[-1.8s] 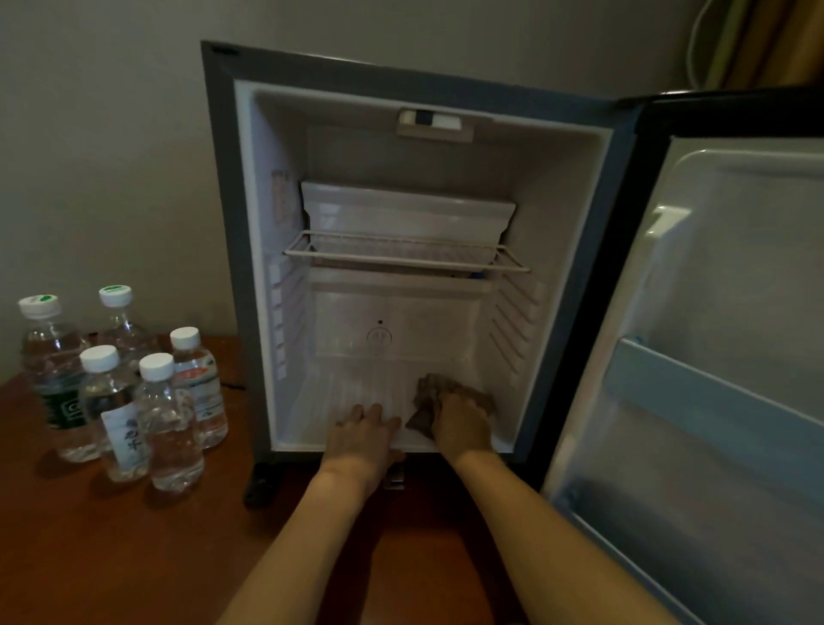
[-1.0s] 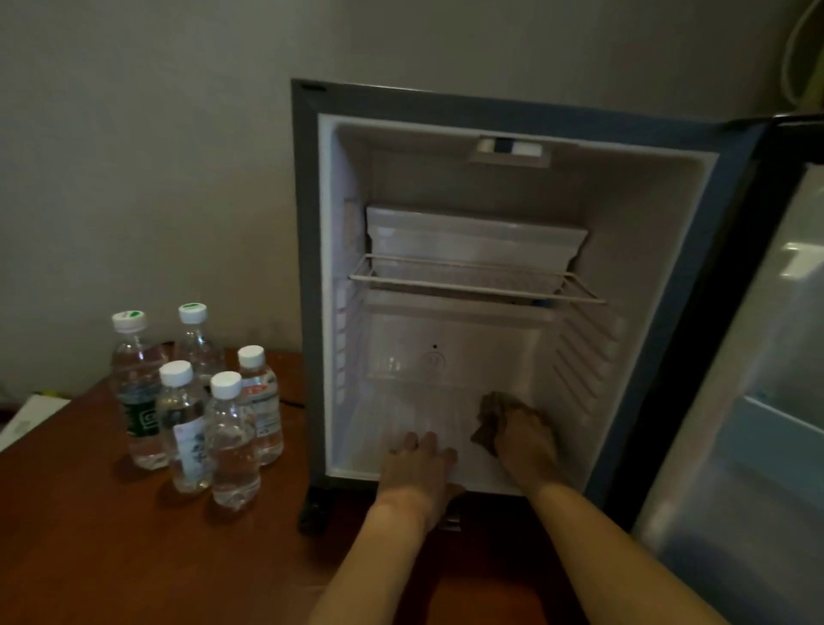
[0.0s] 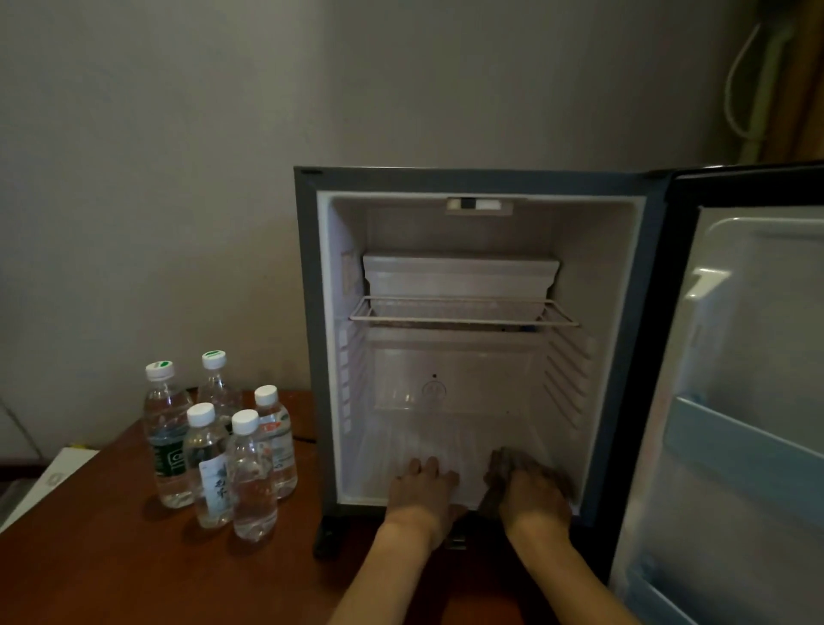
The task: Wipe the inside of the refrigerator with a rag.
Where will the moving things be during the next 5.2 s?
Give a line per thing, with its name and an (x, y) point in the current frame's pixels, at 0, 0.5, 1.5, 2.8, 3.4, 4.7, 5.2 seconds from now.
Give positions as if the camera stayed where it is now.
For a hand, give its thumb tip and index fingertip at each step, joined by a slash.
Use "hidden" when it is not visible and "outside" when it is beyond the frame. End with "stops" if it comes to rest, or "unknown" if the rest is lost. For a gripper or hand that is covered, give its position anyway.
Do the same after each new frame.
brown rag: (518, 474) (496, 431) (508, 453) (509, 465) (492, 445) (480, 443) (482, 481)
left hand: (462, 503)/(452, 474) (459, 506)/(451, 478) (462, 503)/(451, 472) (464, 502)/(455, 468) (464, 503)/(454, 469) (464, 502)/(455, 464) (434, 503)/(418, 464)
right hand: (512, 479)/(512, 469) (482, 436)/(492, 429) (500, 462)/(505, 459) (498, 466)/(498, 456) (485, 447)/(484, 446) (471, 442)/(473, 442) (475, 516)/(476, 515)

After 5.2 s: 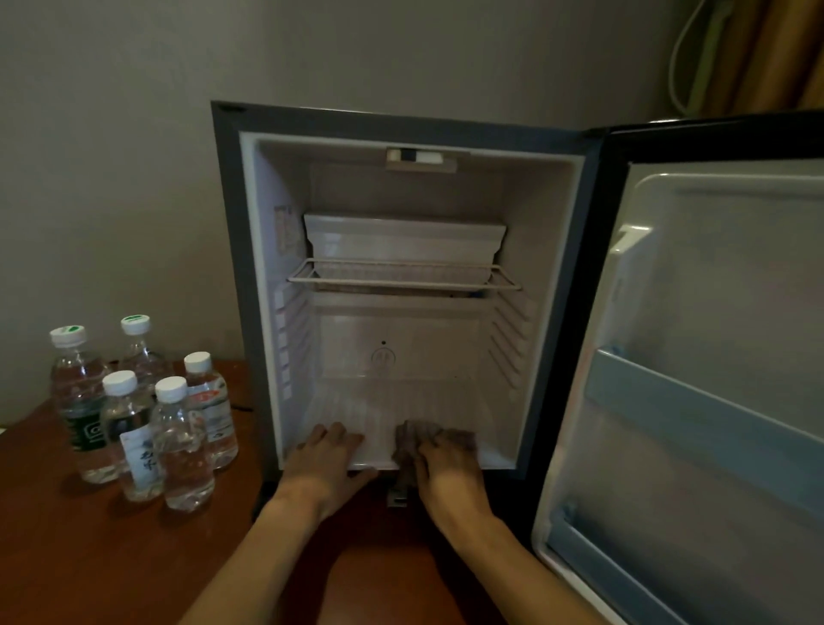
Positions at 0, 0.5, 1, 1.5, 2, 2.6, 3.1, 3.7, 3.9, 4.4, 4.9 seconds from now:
brown rag: (426, 442) (411, 395) (411, 412) (417, 435) (410, 390) (414, 440) (409, 402) (414, 429) (415, 442) (410, 400) (411, 412)
right hand: (418, 475)/(419, 474) (405, 394)/(406, 400) (408, 416)/(409, 421) (410, 438)/(409, 442) (400, 390)/(407, 392) (409, 465)/(410, 473) (400, 408)/(405, 414) (410, 433)/(409, 430) (404, 478)/(407, 483) (397, 406)/(401, 406) (402, 417)/(406, 423)

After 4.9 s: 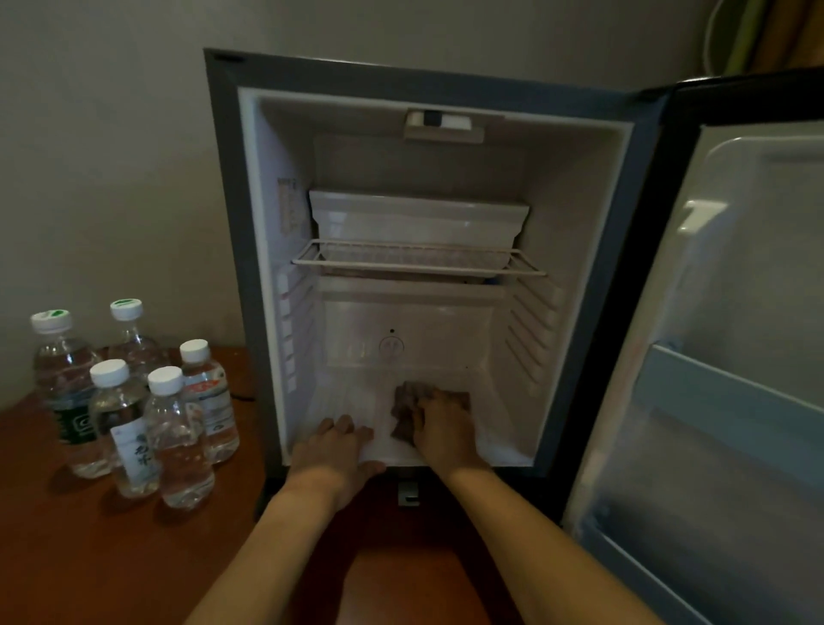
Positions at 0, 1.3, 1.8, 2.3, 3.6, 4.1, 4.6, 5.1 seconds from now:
brown rag: (422, 405) (421, 399) (428, 431) (419, 377) (423, 393) (423, 407) (428, 432) (417, 375)
right hand: (414, 410)/(417, 416) (415, 405)/(415, 408) (423, 434)/(420, 436) (416, 379)/(417, 378) (419, 395)/(416, 399) (420, 406)/(417, 408) (421, 428)/(421, 436) (413, 376)/(416, 380)

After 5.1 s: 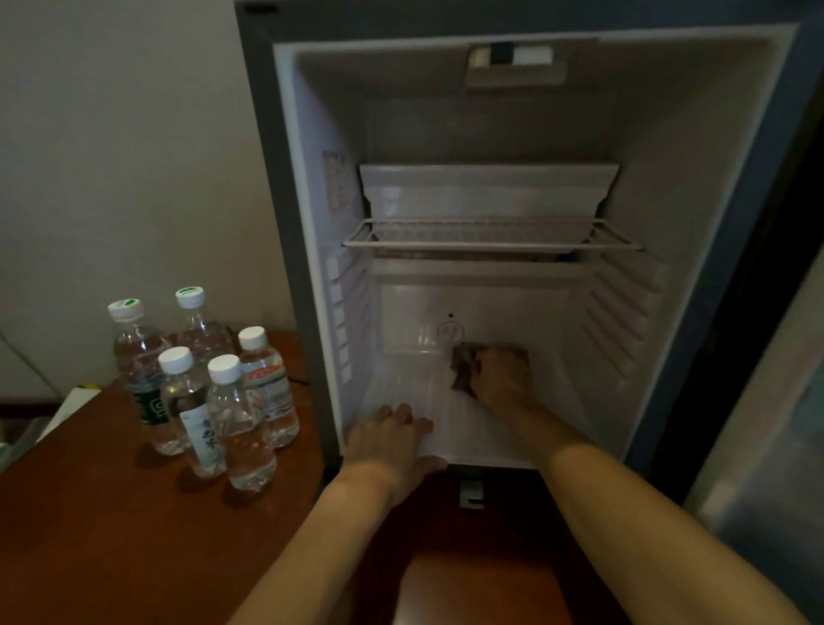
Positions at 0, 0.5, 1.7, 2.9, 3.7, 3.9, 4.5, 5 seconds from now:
brown rag: (479, 363) (479, 427) (457, 407) (450, 372) (455, 439) (465, 456) (410, 311) (399, 336)
left hand: (444, 455)/(430, 415) (448, 457)/(433, 419) (441, 458)/(426, 428) (429, 455)/(414, 413) (440, 455)/(425, 419) (439, 452)/(423, 422) (444, 457)/(423, 421) (442, 456)/(424, 411)
right hand: (475, 364)/(478, 369) (474, 427)/(473, 424) (444, 412)/(451, 413) (445, 378)/(449, 384) (448, 445)/(454, 422) (465, 438)/(467, 437) (411, 321)/(407, 303) (408, 359)/(399, 345)

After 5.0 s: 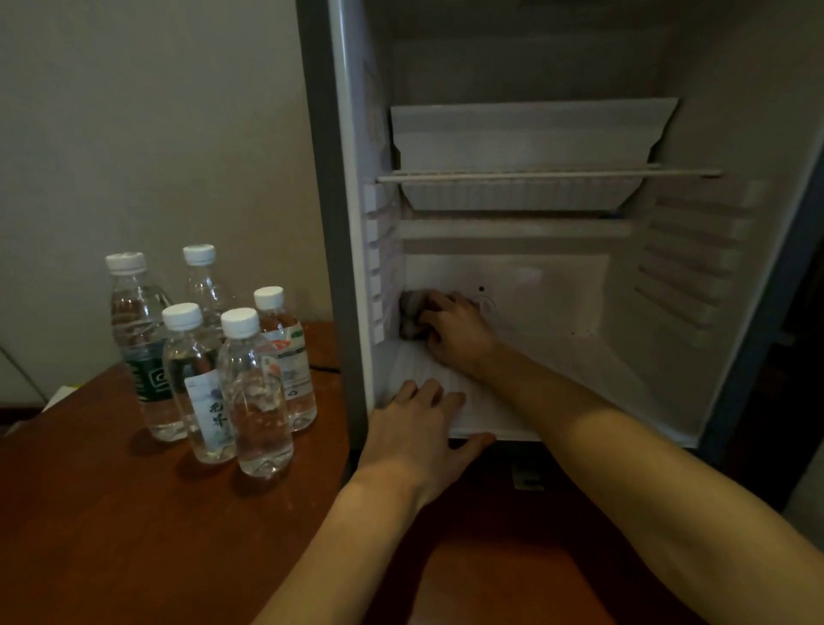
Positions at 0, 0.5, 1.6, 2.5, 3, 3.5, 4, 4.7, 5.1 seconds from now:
brown rag: (425, 313) (435, 284) (441, 283) (431, 312) (453, 278) (447, 315) (463, 287) (490, 305) (494, 318)
right hand: (435, 338)/(425, 323) (445, 295)/(434, 278) (457, 296)/(445, 279) (444, 325)/(432, 311) (473, 295)/(460, 277) (461, 335)/(451, 320) (476, 293)/(459, 268) (510, 311)/(502, 302) (514, 335)/(508, 322)

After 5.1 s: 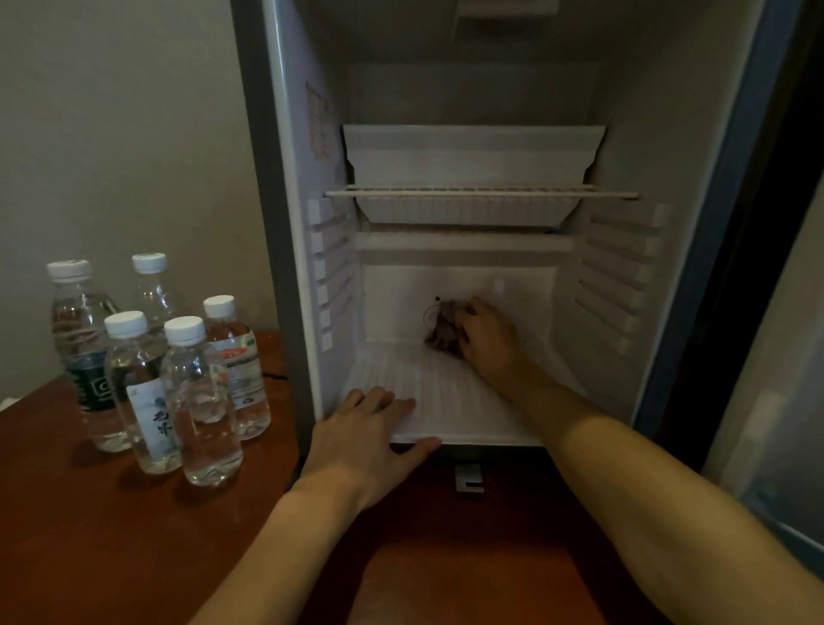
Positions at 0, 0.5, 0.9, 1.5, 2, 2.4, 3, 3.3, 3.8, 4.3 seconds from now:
brown rag: (451, 327) (476, 296) (474, 308) (484, 309) (490, 298) (484, 323) (500, 300) (502, 295) (503, 325) (514, 295)
right hand: (469, 344)/(463, 331) (489, 290)/(483, 281) (492, 313)/(484, 301) (498, 305)/(495, 303) (508, 299)/(502, 293) (503, 330)/(497, 322) (517, 299)/(509, 294) (523, 293)/(515, 277) (520, 337)/(514, 326) (531, 298)/(523, 285)

